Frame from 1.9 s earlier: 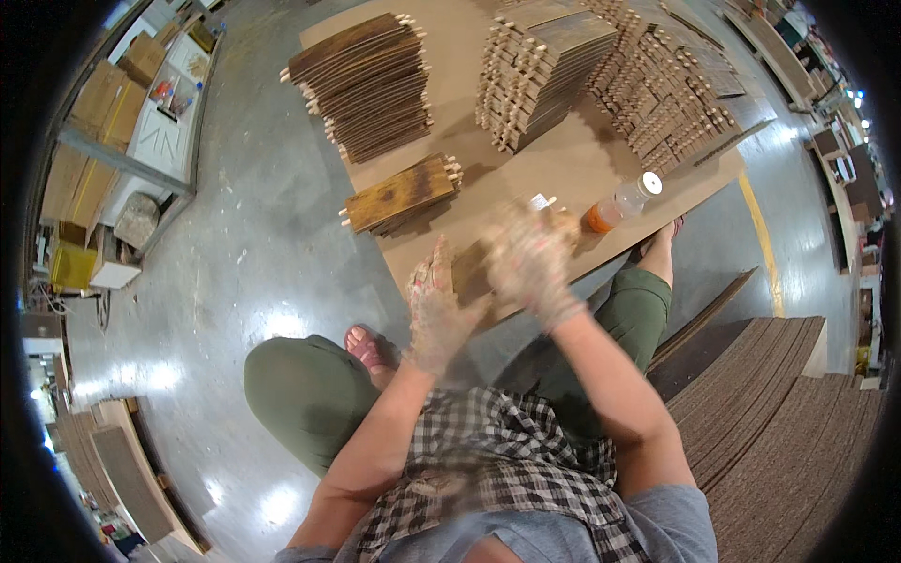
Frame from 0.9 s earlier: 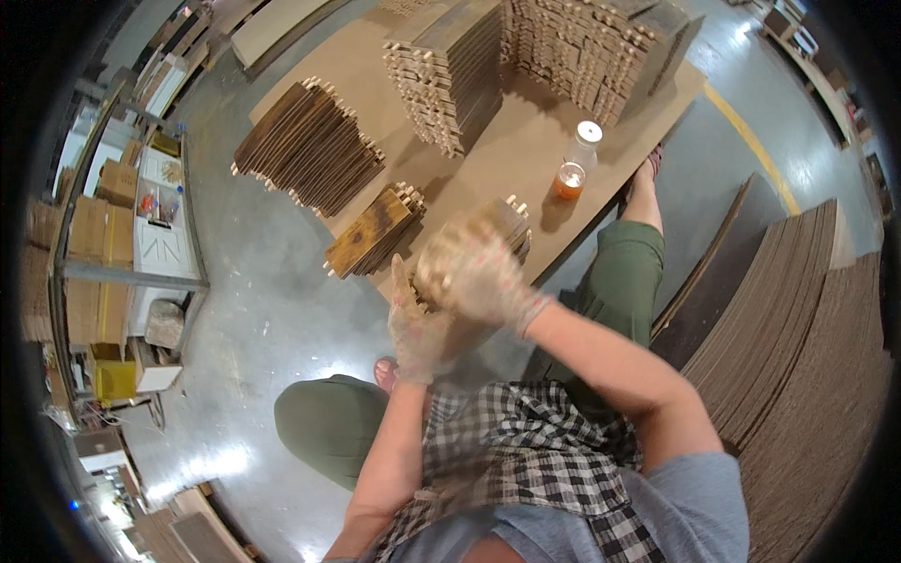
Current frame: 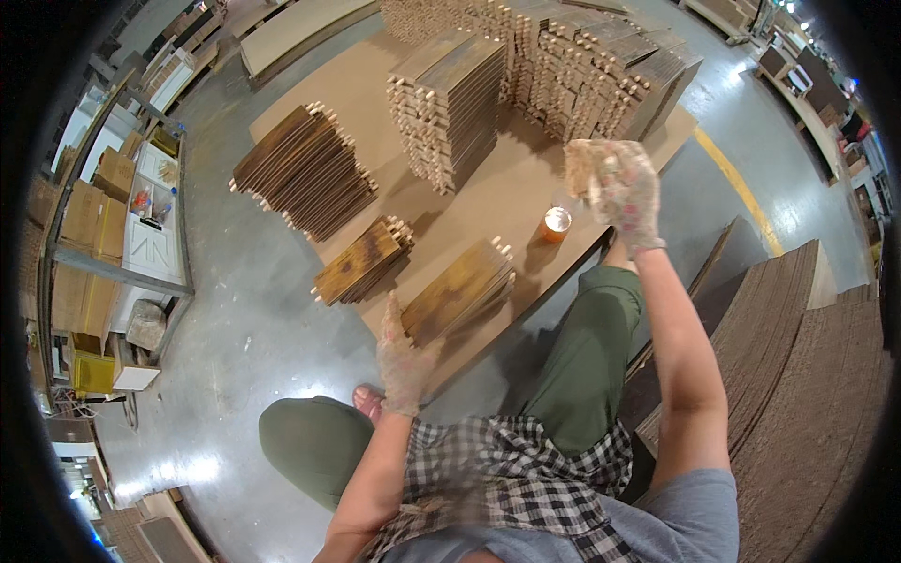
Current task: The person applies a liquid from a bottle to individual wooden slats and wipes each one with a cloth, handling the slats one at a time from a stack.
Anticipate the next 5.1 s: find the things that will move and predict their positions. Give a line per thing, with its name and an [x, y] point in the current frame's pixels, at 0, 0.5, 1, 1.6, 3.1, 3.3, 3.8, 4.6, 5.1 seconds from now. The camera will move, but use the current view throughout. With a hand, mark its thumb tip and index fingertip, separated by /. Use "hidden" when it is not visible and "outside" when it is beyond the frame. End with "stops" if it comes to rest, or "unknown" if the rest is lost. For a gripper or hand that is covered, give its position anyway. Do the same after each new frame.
crumpled beige cloth: [583, 169] [584, 185] [647, 211] [628, 206] [449, 304] [490, 264] [437, 310] [458, 270] [536, 268]
clear bottle of orange liquid with white cap: [563, 211] [566, 216] [584, 188] [566, 180] [547, 204] stops
brown wooden slat with dowels: [453, 291] [459, 292] [464, 289] [462, 293] [469, 277] [453, 292] [465, 279] [438, 304] [467, 282]
left hand: [441, 336]/[387, 291] [447, 340]/[399, 295] [450, 341]/[404, 290] [446, 343]/[396, 298] [445, 336]/[388, 288] [452, 336]/[396, 286] [437, 336]/[387, 288] [444, 337]/[387, 292] [465, 327]/[429, 271]
right hand: [596, 171]/[589, 144] [581, 185]/[580, 173] [646, 180]/[637, 176] [634, 168]/[636, 158] [439, 322]/[442, 311] [478, 282]/[482, 264] [428, 329]/[430, 314] [462, 290]/[460, 275] [535, 268]/[536, 253]

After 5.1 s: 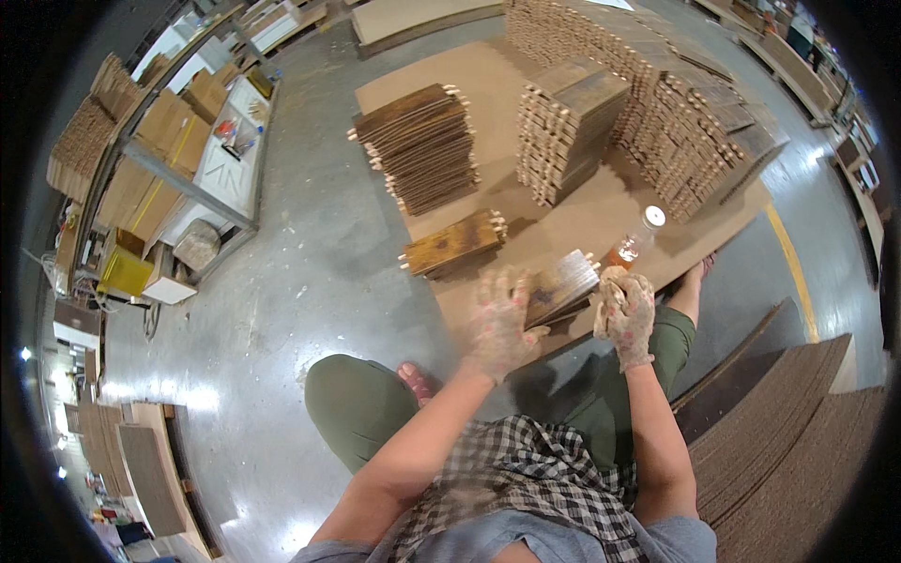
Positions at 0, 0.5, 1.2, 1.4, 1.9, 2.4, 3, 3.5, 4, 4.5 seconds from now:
crumpled beige cloth: [611, 293] [619, 295] [610, 292] [626, 270] [581, 253] [509, 300] [615, 271] [599, 271] [504, 290] [579, 270]
brown wooden slat with dowels: [549, 289] [467, 221] [459, 228] [452, 234] stops
left hand: [536, 330]/[520, 270] [450, 261]/[442, 201] [447, 260]/[432, 201] [479, 312]/[475, 241] [527, 336]/[503, 294] [519, 338]/[476, 286] [517, 335]/[476, 279] [508, 344]/[502, 294] [512, 329]/[481, 286] [515, 334]/[476, 283]
right hand: [610, 293]/[615, 279] [619, 293]/[624, 286] [614, 290]/[623, 279] [628, 274]/[637, 256] [577, 266]/[578, 253] [517, 325]/[505, 308] [610, 268]/[613, 251] [599, 288]/[595, 268] [513, 313]/[505, 286] [547, 297]/[544, 272]

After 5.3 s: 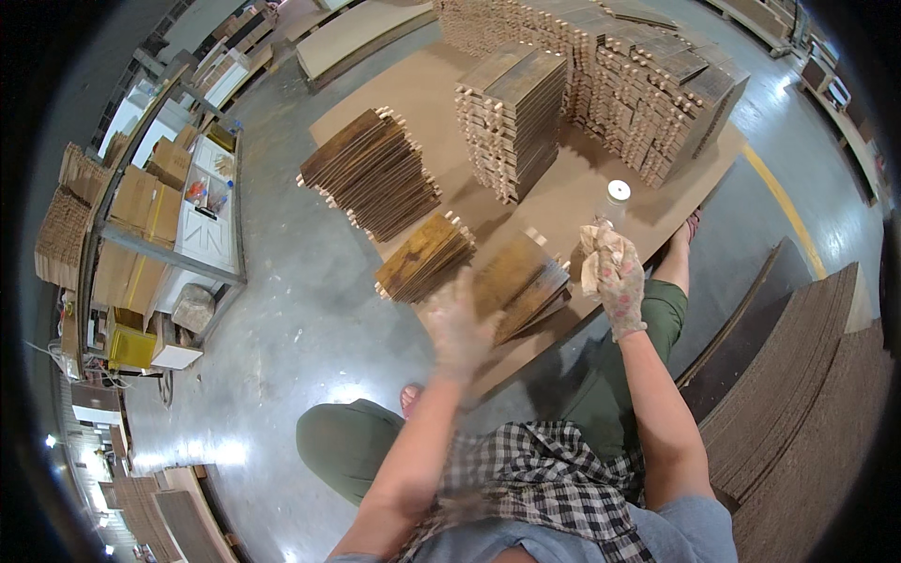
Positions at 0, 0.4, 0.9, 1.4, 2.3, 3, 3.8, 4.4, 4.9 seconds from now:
crumpled beige cloth: [595, 253] [583, 259] [479, 313] [506, 293] [546, 269] [521, 283] [588, 260] [588, 255] [515, 274]
brown wooden slat with dowels: [501, 277] [420, 244] [415, 250] stops
brown wooden slat with dowels: [534, 300] [534, 300] [525, 283] [520, 286] [498, 313] [487, 318] [507, 305] [517, 298] [463, 271]
left hand: [497, 313]/[459, 268] [417, 278]/[388, 244] [512, 341]/[477, 293] [511, 340]/[460, 298] [517, 339]/[465, 293] [513, 335]/[457, 291] [522, 333]/[463, 288] [528, 334]/[497, 283] [470, 290]/[484, 272]
right hand: [600, 245]/[606, 234] [594, 249]/[596, 240] [492, 325]/[482, 296] [510, 316]/[499, 296] [533, 267]/[542, 259] [511, 290]/[523, 277] [578, 267]/[573, 237] [592, 256]/[592, 233] [541, 290]/[531, 263]

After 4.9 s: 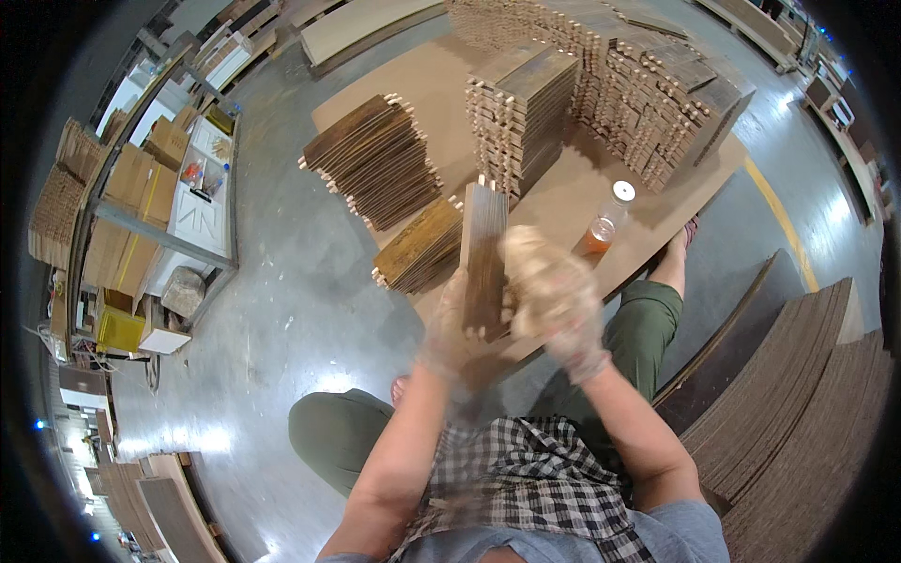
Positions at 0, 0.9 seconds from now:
crumpled beige cloth: [527, 267] [552, 286]
brown wooden slat with dowels: [483, 258] [528, 257]
left hand: [479, 281]/[493, 264] [529, 323]/[492, 257]

